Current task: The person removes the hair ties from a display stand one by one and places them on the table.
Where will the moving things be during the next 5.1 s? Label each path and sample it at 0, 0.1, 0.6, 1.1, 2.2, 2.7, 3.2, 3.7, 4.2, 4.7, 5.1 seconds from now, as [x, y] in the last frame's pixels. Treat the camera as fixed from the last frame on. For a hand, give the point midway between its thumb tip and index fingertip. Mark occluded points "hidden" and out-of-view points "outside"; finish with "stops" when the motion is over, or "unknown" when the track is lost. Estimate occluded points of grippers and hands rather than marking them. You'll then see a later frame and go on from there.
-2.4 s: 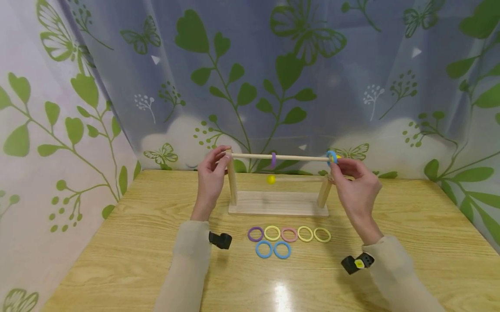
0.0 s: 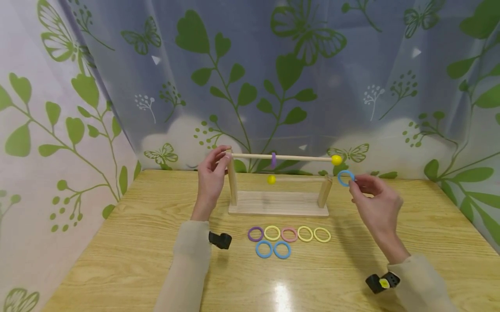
blue hair tie: [346, 178] [345, 180] [339, 189] [332, 201] [318, 229] [311, 238] [307, 245] [304, 248] stops
right hand: [347, 179] [345, 181] [341, 189] [333, 199] [319, 223] [313, 231] [307, 238] [304, 239] [304, 240] [303, 235] [303, 220]

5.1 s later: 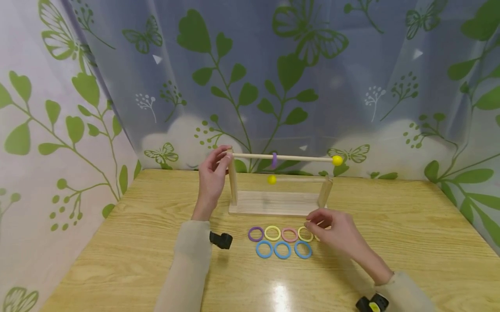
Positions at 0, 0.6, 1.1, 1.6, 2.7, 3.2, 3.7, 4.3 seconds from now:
purple hair tie: [275, 159] [275, 159] [275, 159] [275, 159] [275, 159] [278, 158] [286, 158] [300, 157]
right hand: [303, 221] [300, 199] [292, 185] [280, 177] [273, 166] [277, 164] [284, 164] [298, 163]

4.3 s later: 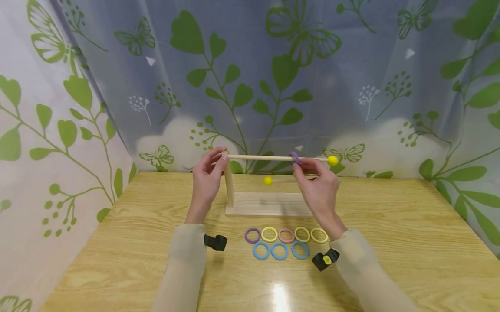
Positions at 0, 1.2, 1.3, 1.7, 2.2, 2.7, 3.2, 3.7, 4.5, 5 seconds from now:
purple hair tie: [295, 158] [314, 157] [316, 157] [324, 157] [330, 158] [336, 158] [345, 162] [344, 173] [338, 193] [330, 209]
right hand: [294, 163] [311, 161] [313, 161] [320, 161] [327, 163] [332, 163] [340, 166] [344, 176] [339, 194] [332, 209]

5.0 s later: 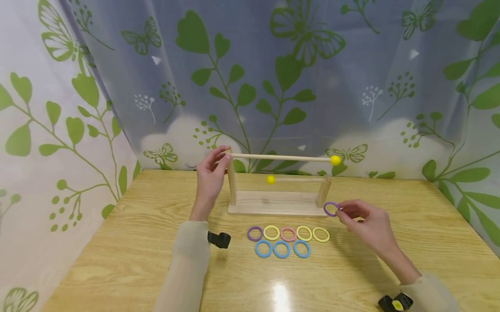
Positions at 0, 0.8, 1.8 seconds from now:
purple hair tie: [332, 209] [326, 227] [321, 248]
right hand: [334, 208] [326, 224] [321, 240]

